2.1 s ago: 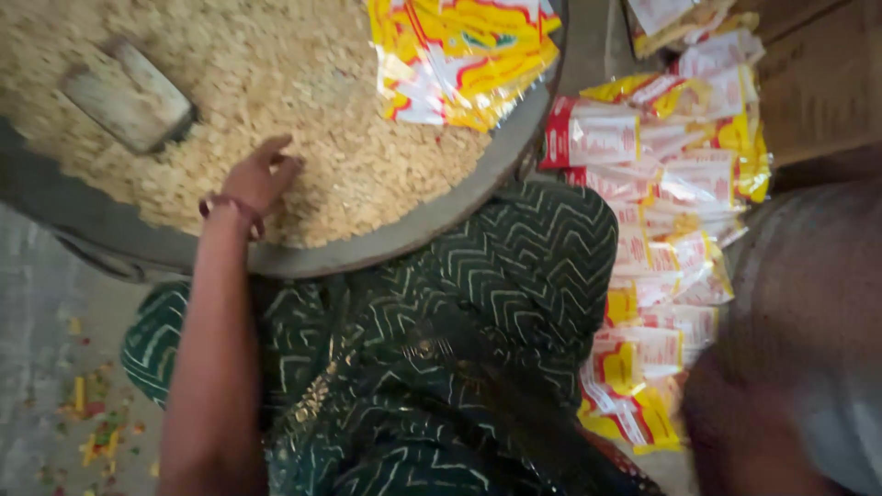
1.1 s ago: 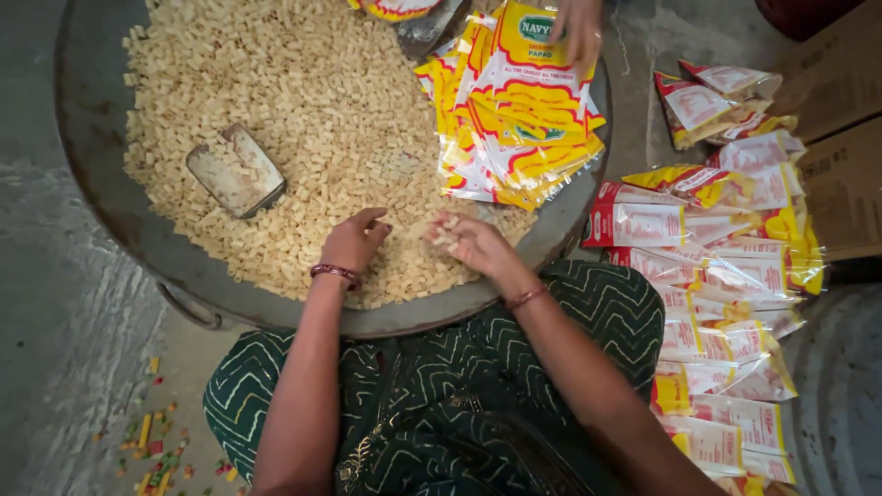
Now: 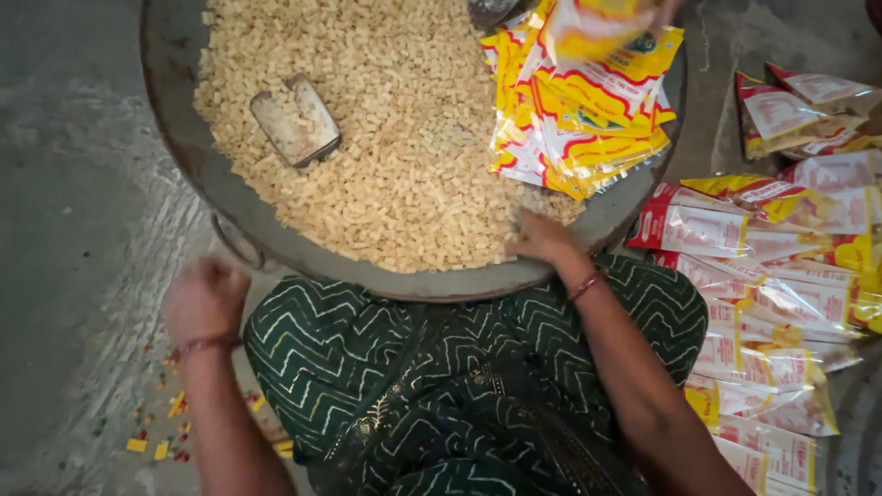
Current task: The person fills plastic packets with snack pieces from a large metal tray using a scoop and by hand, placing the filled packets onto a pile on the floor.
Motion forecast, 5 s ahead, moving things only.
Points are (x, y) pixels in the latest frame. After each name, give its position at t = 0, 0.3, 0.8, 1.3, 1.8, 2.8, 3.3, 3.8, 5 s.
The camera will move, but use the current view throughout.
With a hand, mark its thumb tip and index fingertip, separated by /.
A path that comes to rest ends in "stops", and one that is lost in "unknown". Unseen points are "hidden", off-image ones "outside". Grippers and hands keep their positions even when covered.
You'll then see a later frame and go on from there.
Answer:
left hand: (241, 273)/(226, 277) (230, 350)/(207, 345) (426, 252)/(429, 239) (397, 202)/(408, 174) (407, 226)/(405, 215) (416, 196)/(410, 177) (420, 198)/(413, 180) stops
right hand: (504, 249)/(515, 215) (447, 238)/(469, 186) (518, 213)/(520, 194) (536, 222)/(536, 217) (531, 228)/(533, 226) stops

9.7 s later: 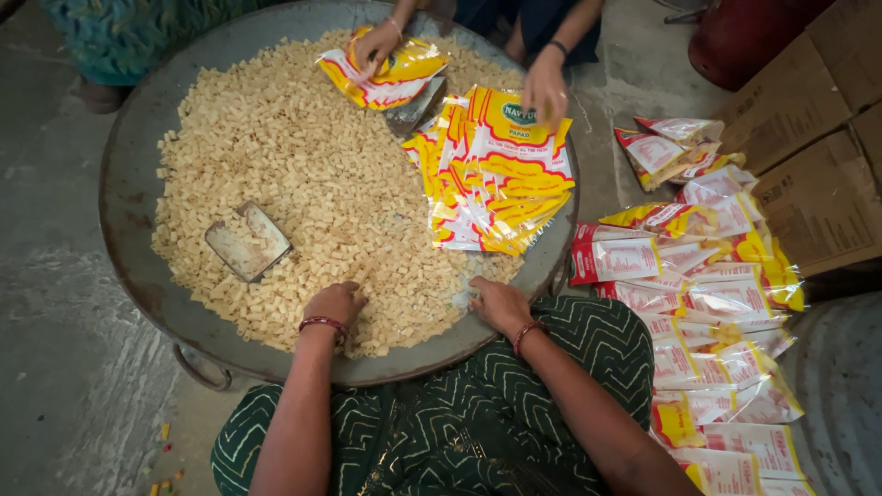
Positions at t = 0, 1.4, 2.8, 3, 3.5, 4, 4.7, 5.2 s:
left hand: (365, 299)/(357, 288) (366, 298)/(359, 288) (367, 298)/(358, 289) (367, 298)/(358, 289) (368, 298)/(360, 288) (367, 298)/(358, 289) (343, 262)/(336, 259) (330, 230)/(313, 212)
right hand: (471, 301)/(473, 285) (474, 301)/(475, 281) (471, 300)/(473, 285) (472, 300)/(473, 283) (473, 298)/(474, 281) (472, 299)/(473, 280) (468, 299)/(468, 280) (467, 294)/(469, 264)

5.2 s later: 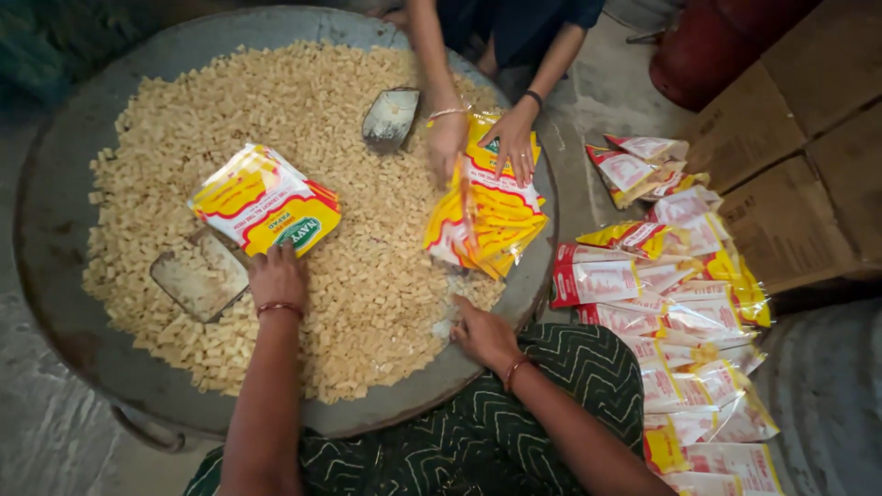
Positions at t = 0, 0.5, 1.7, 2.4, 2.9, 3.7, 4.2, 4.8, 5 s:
yellow and red plastic packet: hidden (273, 201) (407, 297) (459, 306) (434, 294) (431, 326) (437, 316) (475, 253) (478, 256)
left hand: (305, 262)/(286, 243) (288, 246)/(281, 248) (381, 299)/(383, 287) (397, 315)/(380, 294) (416, 315)/(417, 303) (413, 329)/(426, 296) (414, 334)/(409, 318) (330, 310)/(313, 299) (213, 307)/(164, 317)
right hand: (453, 330)/(455, 297) (488, 273)/(519, 227) (459, 305)/(457, 283) (464, 312)/(469, 310) (431, 326)/(426, 319) (451, 330)/(450, 314) (470, 316)/(458, 299) (497, 285)/(484, 262) (498, 286)/(486, 264)

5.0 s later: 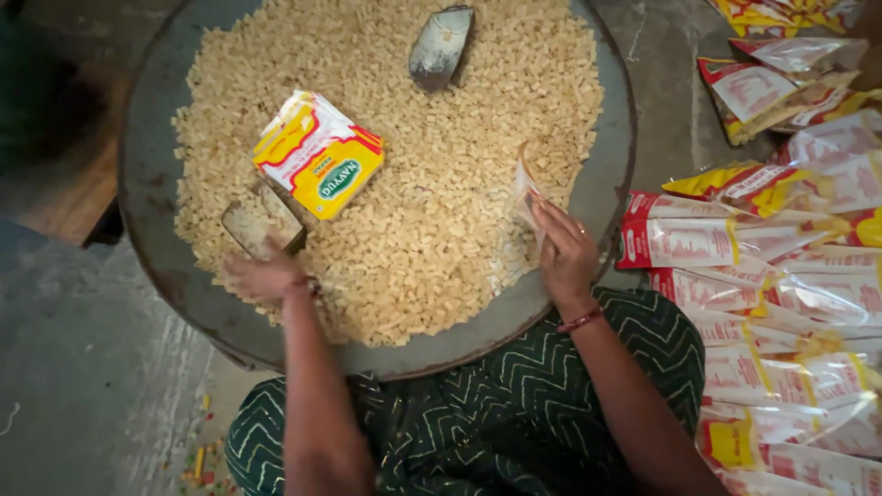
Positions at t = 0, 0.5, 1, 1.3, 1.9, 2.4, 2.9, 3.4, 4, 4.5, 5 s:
rusty metal scoop: (262, 223) (251, 261) (353, 298) stops
yellow and red plastic packet: (528, 196) (530, 197) (527, 197) (522, 195) (526, 194) (525, 192) (526, 199) (520, 207) (522, 211) (521, 214) (515, 216)
stack of empty yellow packets: (318, 154) (318, 154) (318, 154) (335, 156) (339, 144) stops
left hand: (278, 245)/(239, 254) (218, 274)/(205, 265) (354, 245)/(335, 238) (430, 196)/(387, 191) (492, 272)/(492, 256) (393, 281)/(390, 241) (498, 290)/(494, 266) (383, 312)/(389, 287) (402, 286)/(403, 269) (356, 283)/(354, 280) (338, 295)/(332, 287)
right hand: (550, 229)/(537, 205) (549, 226)/(538, 202) (544, 223)/(535, 199) (544, 221)/(534, 200) (547, 225)/(535, 201) (543, 224)/(534, 201) (543, 226)/(530, 205) (535, 232)/(521, 209) (529, 239)/(516, 225) (525, 242)/(514, 226) (520, 244)/(508, 228)

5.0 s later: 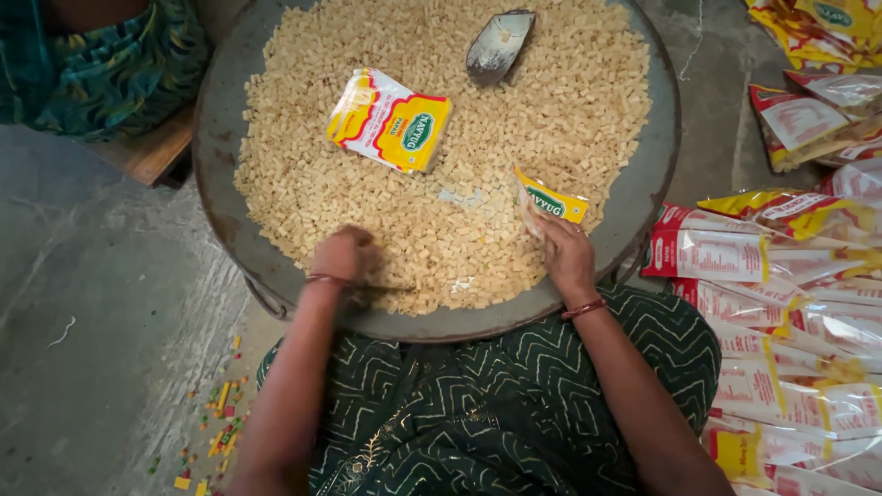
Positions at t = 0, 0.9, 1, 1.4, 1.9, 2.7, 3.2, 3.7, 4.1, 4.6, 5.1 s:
rusty metal scoop: (382, 273) (412, 255) (413, 260) (409, 242) (418, 244) (450, 187) (331, 201) (341, 194) stops
yellow and red plastic packet: (547, 207) (557, 211) (560, 217) (553, 220) (508, 240) (497, 237) (525, 216) (528, 212) (522, 209) (489, 240) (493, 232)
left hand: (368, 254)/(363, 246) (382, 247)/(371, 246) (382, 245)/(371, 240) (372, 227)/(366, 217) (396, 228)/(385, 219) (482, 186)/(453, 157) (311, 209)/(299, 217) (480, 280)/(442, 243) (491, 274)/(488, 252) (485, 187)/(476, 175) (425, 193)/(417, 175)
right hand: (547, 234)/(538, 217) (543, 246)/(526, 239) (543, 247)/(523, 236) (517, 228)/(501, 219) (505, 228)/(499, 210) (508, 220)/(509, 177) (558, 223)/(565, 181) (552, 223)/(558, 183) (545, 225)/(551, 181) (497, 242)/(495, 194) (519, 239)/(519, 197)

